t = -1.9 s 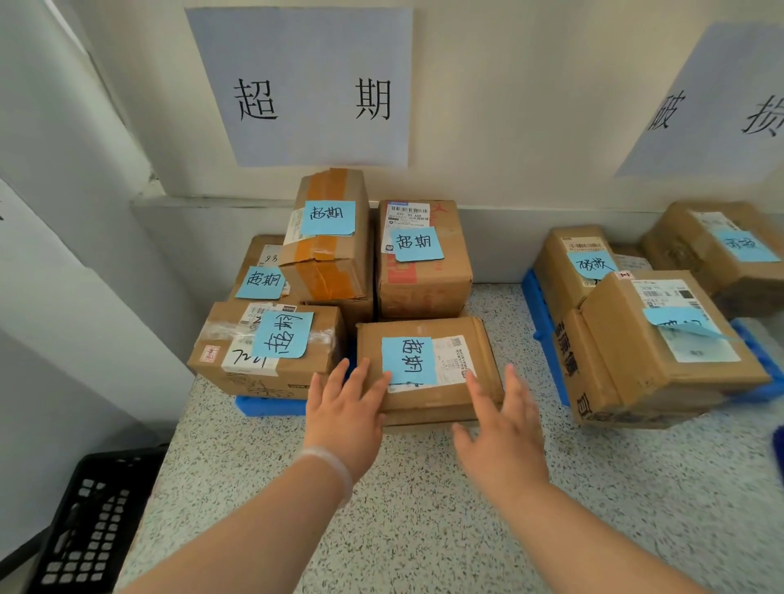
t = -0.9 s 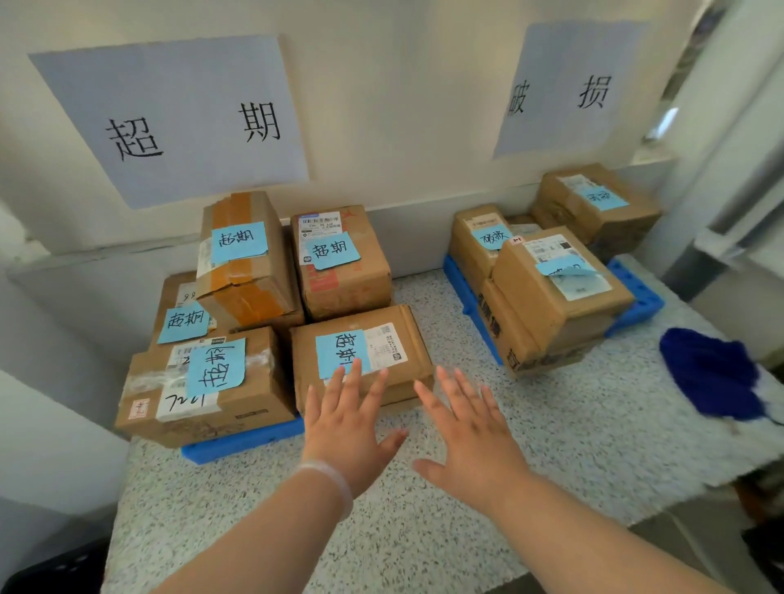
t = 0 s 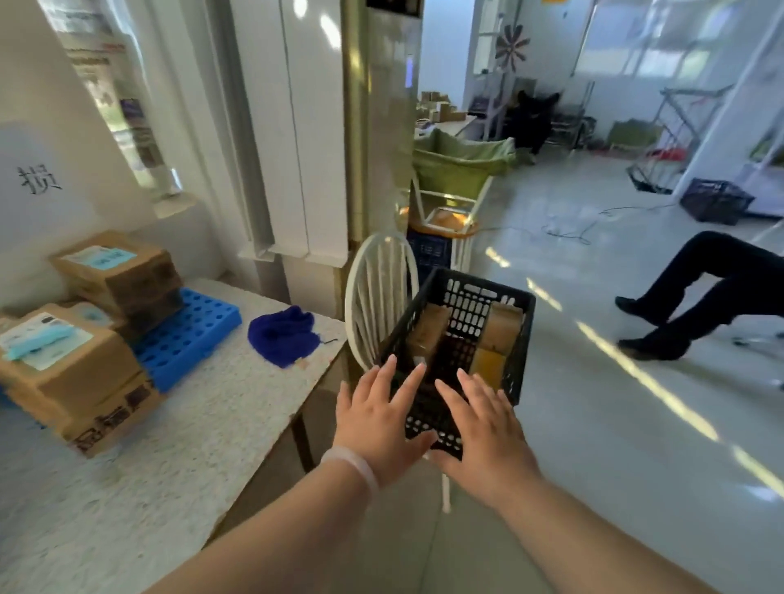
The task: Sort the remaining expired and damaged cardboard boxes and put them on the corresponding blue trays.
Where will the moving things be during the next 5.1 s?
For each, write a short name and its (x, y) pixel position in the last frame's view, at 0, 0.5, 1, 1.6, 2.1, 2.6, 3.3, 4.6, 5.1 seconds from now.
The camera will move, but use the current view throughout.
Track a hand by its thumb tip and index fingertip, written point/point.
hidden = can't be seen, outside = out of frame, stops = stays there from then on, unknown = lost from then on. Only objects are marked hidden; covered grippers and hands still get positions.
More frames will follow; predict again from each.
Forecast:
small cardboard box with yellow tape: (488, 366) (488, 366) (488, 366) (487, 361) (476, 363) (463, 323) (488, 280) (475, 268) (434, 252)
left hand: (436, 427)/(421, 356) (473, 376)/(466, 325) (466, 342)/(463, 312) (480, 365)/(478, 351) (479, 369)/(464, 353) (470, 331)/(450, 306) (485, 270)/(472, 256) (468, 254)/(451, 240) (448, 259)/(409, 227)
right hand: (426, 441)/(440, 370) (479, 381)/(498, 336) (468, 349)/(493, 330) (483, 356)/(499, 358) (483, 353)/(487, 364) (481, 321)/(479, 323) (502, 260)/(526, 250) (499, 250)/(500, 250) (451, 247)/(453, 240)

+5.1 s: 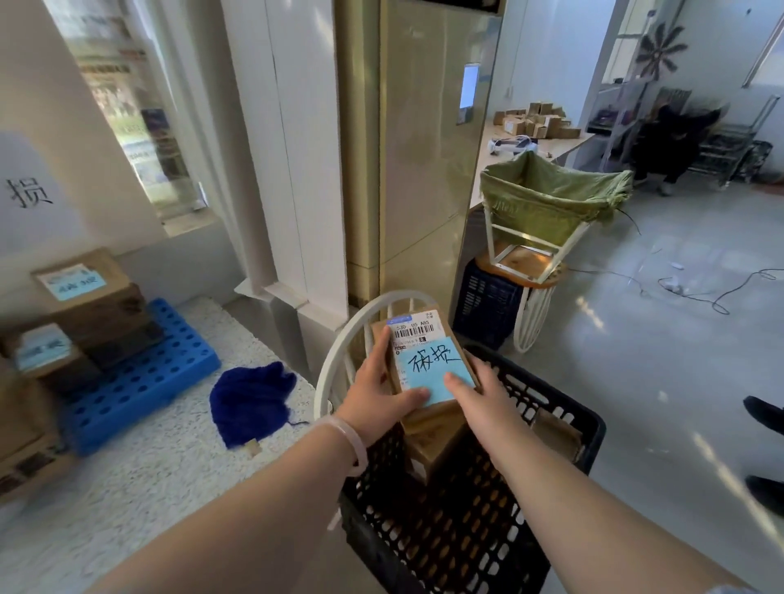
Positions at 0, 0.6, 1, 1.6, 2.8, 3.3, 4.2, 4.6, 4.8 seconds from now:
small cardboard box with yellow tape: (425, 364) (218, 367) (70, 398) (95, 377) (101, 380) (94, 376) (96, 384) stops
left hand: (432, 393)/(389, 324) (205, 401)/(170, 329) (29, 438)/outside (75, 397)/(26, 357) (106, 389)/(58, 374) (107, 420)/(73, 378) (175, 429)/(157, 371) (316, 462)/(315, 386) (393, 476)/(393, 400)
right hand: (446, 370)/(462, 350) (206, 378)/(218, 323) (50, 412)/(58, 358) (81, 386)/(91, 339) (106, 384)/(109, 353) (113, 414)/(98, 366) (142, 465)/(164, 387) (293, 475)/(329, 408) (381, 493)/(422, 430)

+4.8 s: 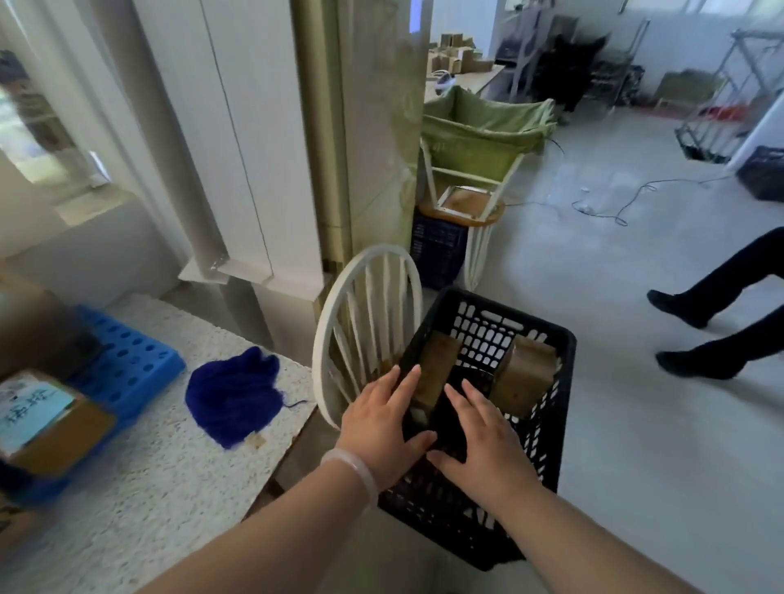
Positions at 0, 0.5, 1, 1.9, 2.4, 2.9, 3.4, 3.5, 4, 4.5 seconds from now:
brown cardboard box with clear tape: (524, 375) (524, 375) (525, 371) (498, 392) (509, 379) (512, 336) (514, 338) (513, 337) (505, 333) (492, 324)
left hand: (436, 427)/(417, 356) (532, 383)/(506, 341) (528, 347)/(516, 334) (504, 357)/(486, 345) (537, 343)/(499, 328) (552, 327)/(487, 322) (527, 320)/(488, 328) (517, 324)/(487, 331) (541, 316)/(493, 332) (514, 314)/(475, 325)
right hand: (426, 446)/(449, 378) (537, 379)/(563, 341) (538, 343)/(553, 342) (523, 356)/(532, 363) (547, 334)/(552, 338) (541, 351)/(538, 312) (578, 318)/(603, 292) (581, 315)/(609, 294) (538, 342)/(548, 305) (541, 324)/(558, 302)

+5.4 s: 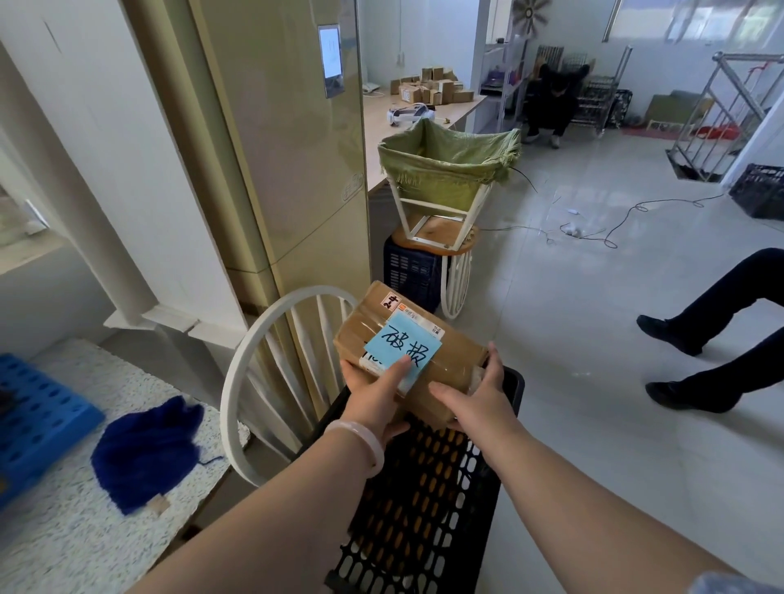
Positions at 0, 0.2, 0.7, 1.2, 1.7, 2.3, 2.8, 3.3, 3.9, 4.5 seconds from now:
brown cardboard box with clear tape: (410, 354) (400, 355) (305, 350) (22, 425) outside outside outside outside stops
left hand: (414, 360)/(357, 349) (379, 353)/(312, 339) (285, 370)/(223, 348) outside outside outside outside outside outside outside
right hand: (426, 386)/(490, 340) (421, 387)/(483, 332) (332, 368)/(328, 316) (17, 471)/(7, 382) outside outside outside outside outside outside

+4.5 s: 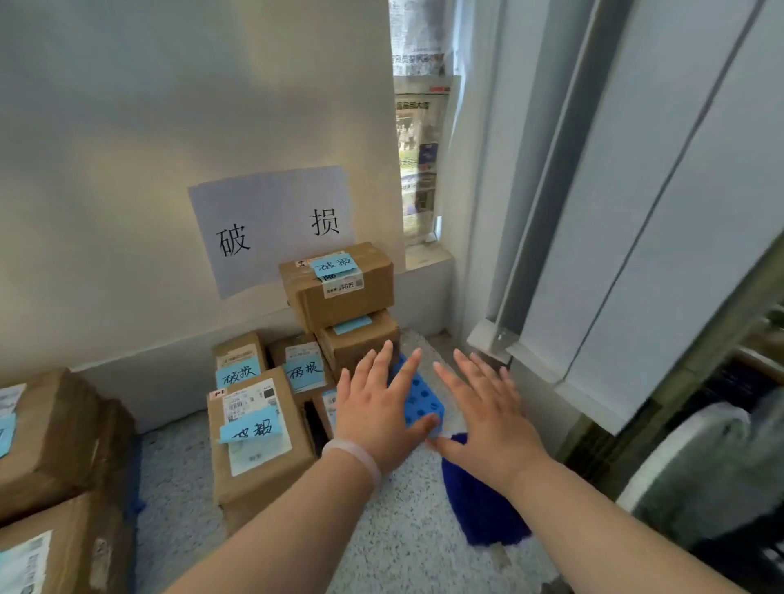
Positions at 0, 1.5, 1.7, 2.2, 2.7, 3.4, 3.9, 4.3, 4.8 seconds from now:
left hand: (438, 407)/(416, 341) outside outside outside outside outside outside outside outside
right hand: (424, 433)/(437, 356) outside outside outside outside outside outside outside outside

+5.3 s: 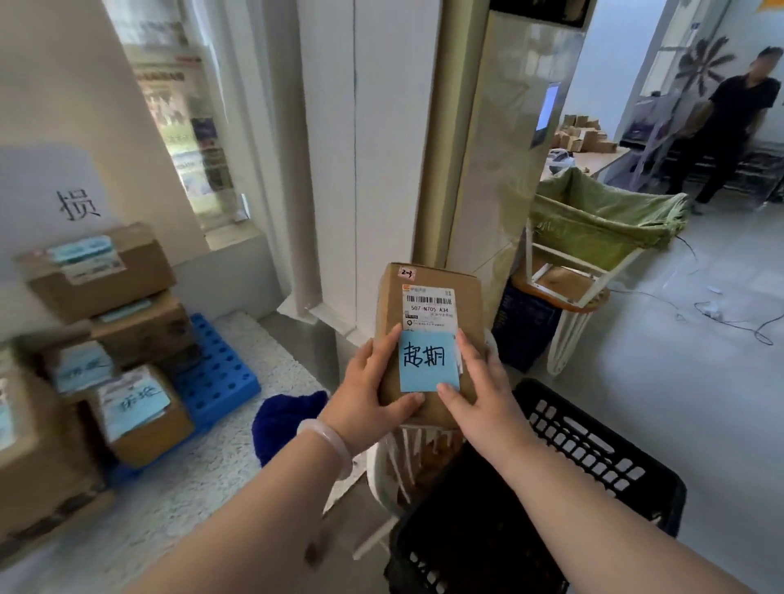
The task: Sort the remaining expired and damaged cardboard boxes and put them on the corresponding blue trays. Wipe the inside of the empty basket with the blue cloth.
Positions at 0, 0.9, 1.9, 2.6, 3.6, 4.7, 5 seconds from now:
long cardboard box with red writing: (429, 343) outside outside outside outside hidden hidden
left hand: (420, 393)/(395, 321) outside outside outside outside outside outside
right hand: (437, 378)/(459, 323) outside outside outside outside outside outside

